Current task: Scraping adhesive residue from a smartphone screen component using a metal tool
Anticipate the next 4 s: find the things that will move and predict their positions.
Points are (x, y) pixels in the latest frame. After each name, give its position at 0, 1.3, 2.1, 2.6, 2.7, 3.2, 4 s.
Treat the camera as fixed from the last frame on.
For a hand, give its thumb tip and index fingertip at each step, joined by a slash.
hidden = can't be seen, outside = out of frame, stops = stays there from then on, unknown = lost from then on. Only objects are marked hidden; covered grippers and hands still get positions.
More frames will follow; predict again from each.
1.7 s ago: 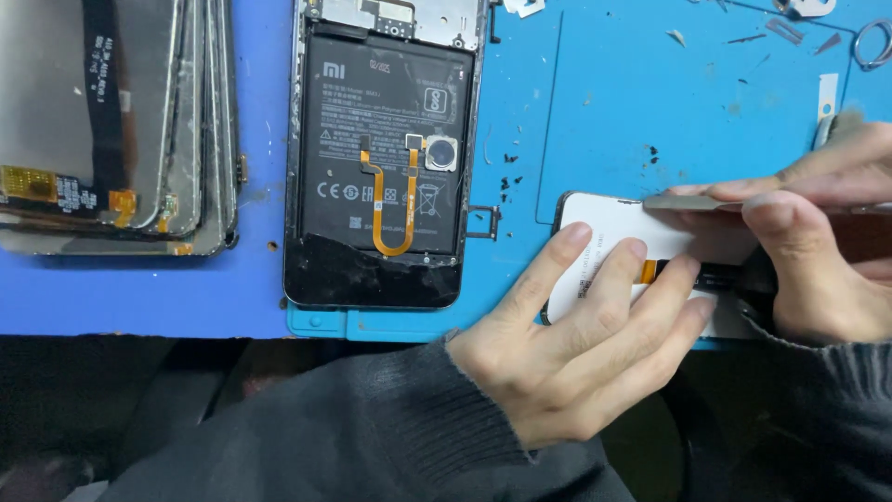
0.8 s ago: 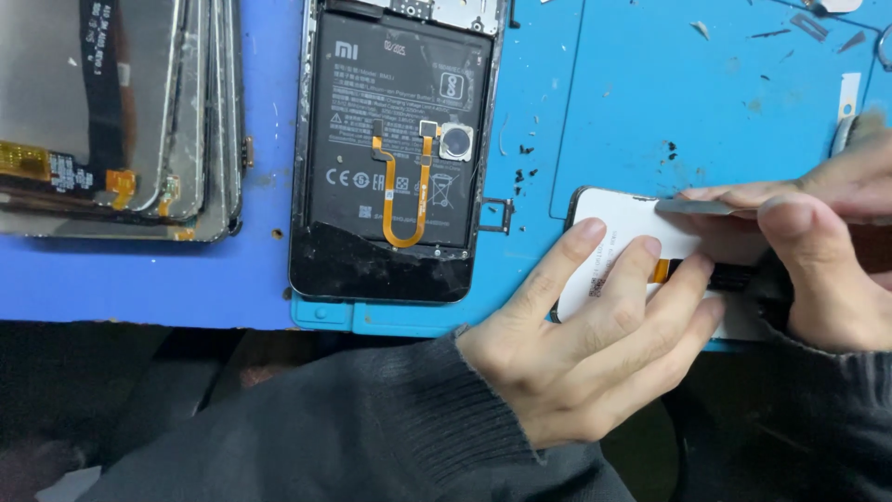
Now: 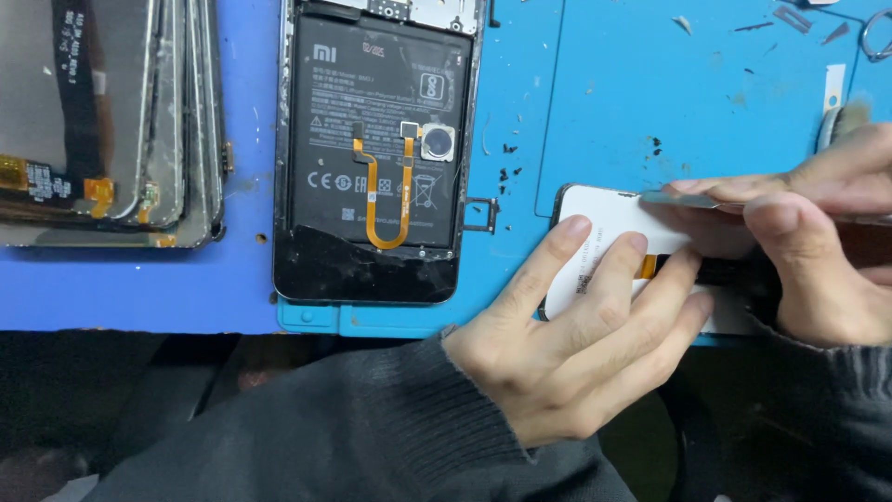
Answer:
metal scraping tool: (736, 206) (733, 207) (733, 219) (733, 218) (727, 217) stops
left hand: (676, 333)/(697, 294) (678, 332)/(696, 294) (693, 342)/(713, 292) (687, 334)/(705, 293) (682, 332)/(703, 293) (671, 330)/(696, 290) (672, 328)/(698, 288)
right hand: (753, 180)/(737, 205) (737, 201)/(698, 207) (733, 195)/(720, 231) (739, 196)/(723, 209) (732, 207)/(704, 210) (725, 200)/(701, 210) (717, 209)/(690, 212)

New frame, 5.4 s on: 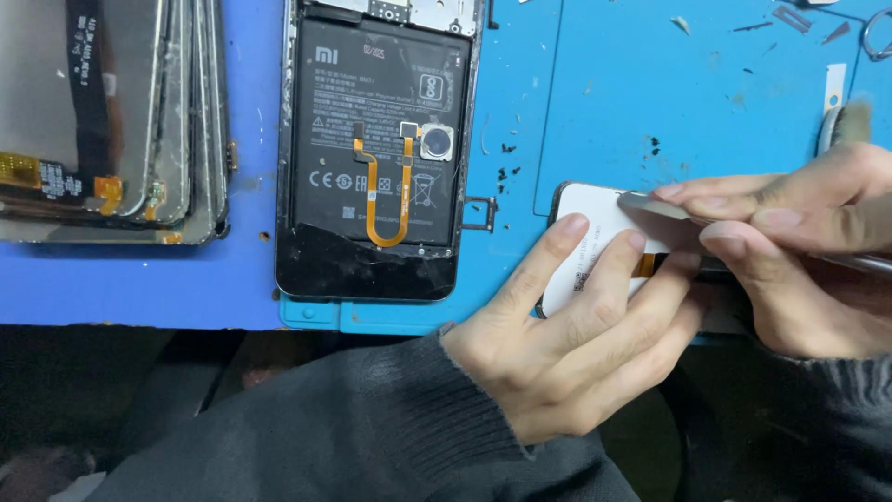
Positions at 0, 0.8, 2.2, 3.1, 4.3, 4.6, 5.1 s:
white-backed phone screen with flex cable: (683, 262) (688, 264) (686, 273) (692, 281) (711, 275) (742, 273) (729, 273)
metal scraping tool: (719, 222) (730, 221) hidden (741, 97) (825, 111) outside (891, 244)
left hand: (671, 333)/(696, 290) (681, 334)/(707, 289) (677, 349)/(707, 304) (686, 354)/(696, 317) (704, 351)/(740, 314) (739, 365)/(788, 328) (849, 404)/(841, 386)
right hand: (716, 204)/(689, 210) (726, 206)/(705, 224) outside/(812, 188) (696, 112)/(717, 112) (754, 120)/(750, 85) outside/(888, 148) (827, 273)/(821, 220)

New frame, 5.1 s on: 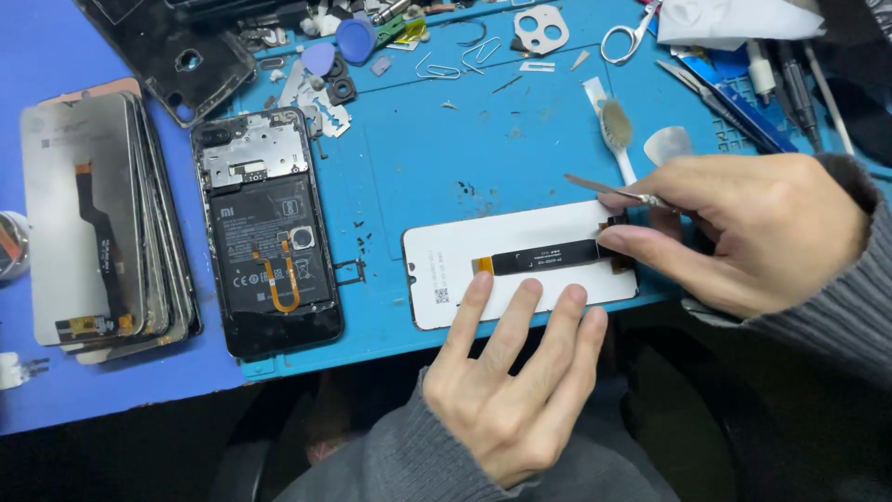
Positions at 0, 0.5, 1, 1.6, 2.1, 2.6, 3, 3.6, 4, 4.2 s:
white-backed phone screen with flex cable: (523, 262) (521, 269) (591, 335) (518, 379) (512, 384) (499, 373) (483, 358) stops
metal scraping tool: (652, 201) (622, 184) (795, 343) (785, 303) (655, 235) (653, 284) (650, 293) (647, 290) (639, 286) (649, 286)
left hand: (599, 336)/(603, 323) (586, 354)/(596, 337) (631, 379)/(641, 367) (531, 392)/(551, 370) (513, 366)/(535, 346) (493, 359)/(528, 322) (481, 313)/(508, 302) (472, 310)/(501, 309) stops
right hand: (614, 238)/(605, 199) (585, 227)/(592, 181) (708, 372)/(670, 352) (832, 297)/(773, 248) (627, 214)/(649, 222) (665, 277)/(667, 272) (667, 303)/(644, 290) (664, 304)/(635, 287) (661, 282)/(641, 274) (654, 288)/(623, 286)

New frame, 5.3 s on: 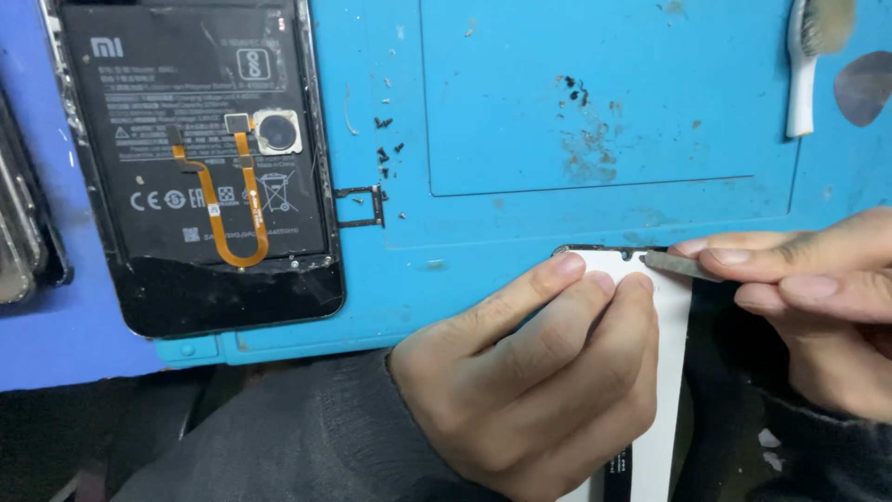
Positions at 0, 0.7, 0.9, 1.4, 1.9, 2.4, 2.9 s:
left hand: (633, 345)/(639, 325) (643, 352)/(648, 320) (641, 347)/(644, 319) (646, 361)/(649, 318) (641, 350)/(650, 318) (641, 341)/(647, 316) (638, 348)/(648, 312)
right hand: (765, 285)/(713, 268) (786, 305)/(718, 269) (790, 296)/(715, 266) (780, 294)/(755, 248) (783, 275)/(748, 230) (775, 296)/(714, 271) (786, 297)/(714, 270)

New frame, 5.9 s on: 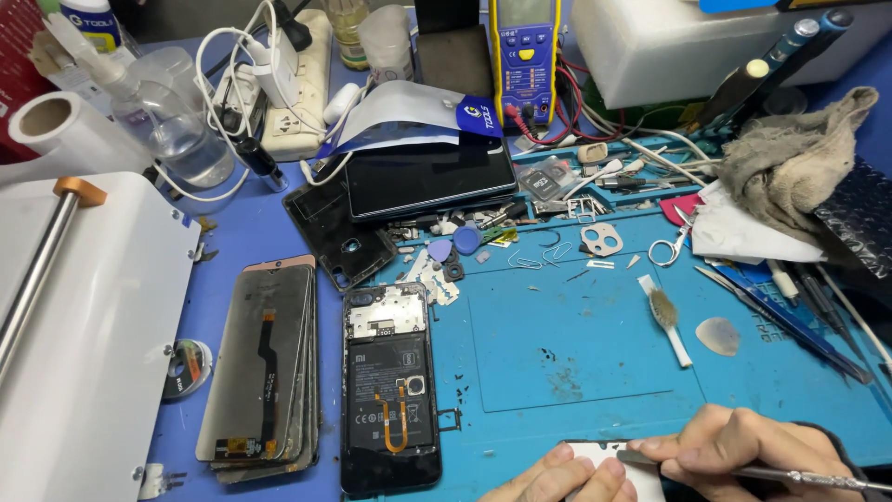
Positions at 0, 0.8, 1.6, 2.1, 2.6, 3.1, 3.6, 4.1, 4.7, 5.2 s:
white-backed phone screen with flex cable: (620, 481) outside outside outside stops
metal scraping tool: (746, 473) (747, 468) (697, 460) (696, 462) (693, 463) (692, 463) (690, 465) (709, 470) (702, 464) (716, 456)
left hand: outside/(630, 481) (617, 494)/(630, 487) (577, 490)/(598, 474) (574, 486)/(598, 474) (573, 490)/(599, 471) (577, 483)/(601, 471) stops
right hand: (655, 459)/(694, 489) (664, 472)/(687, 477) (699, 456)/(704, 465) (706, 464)/(706, 454) (695, 458)/(701, 467) (698, 472)/(696, 464) (699, 465)/(700, 458) (712, 462)/(699, 451) (717, 473)/(710, 455) (704, 465)/(677, 451)

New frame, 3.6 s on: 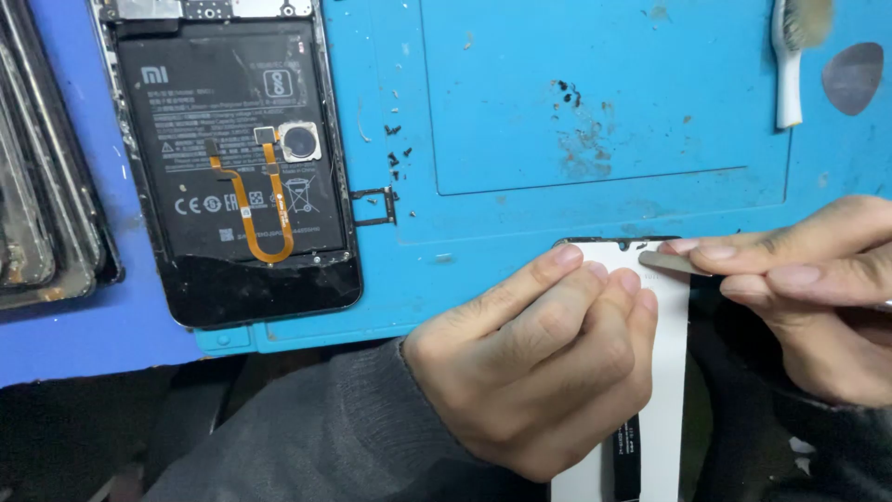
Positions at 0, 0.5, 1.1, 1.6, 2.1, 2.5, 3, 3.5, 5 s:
metal scraping tool: (744, 278) (746, 278) (750, 273) (759, 260) (747, 259) (754, 259) (747, 264) (743, 258) (755, 261)
right hand: (749, 276)/(783, 274) (750, 268)/(745, 255) (759, 283)/(779, 266) (736, 271)/(697, 251) (752, 249)/(769, 251) (755, 256)/(768, 255) (759, 259)/(773, 254) (755, 259)/(766, 256) (754, 249)/(748, 253)

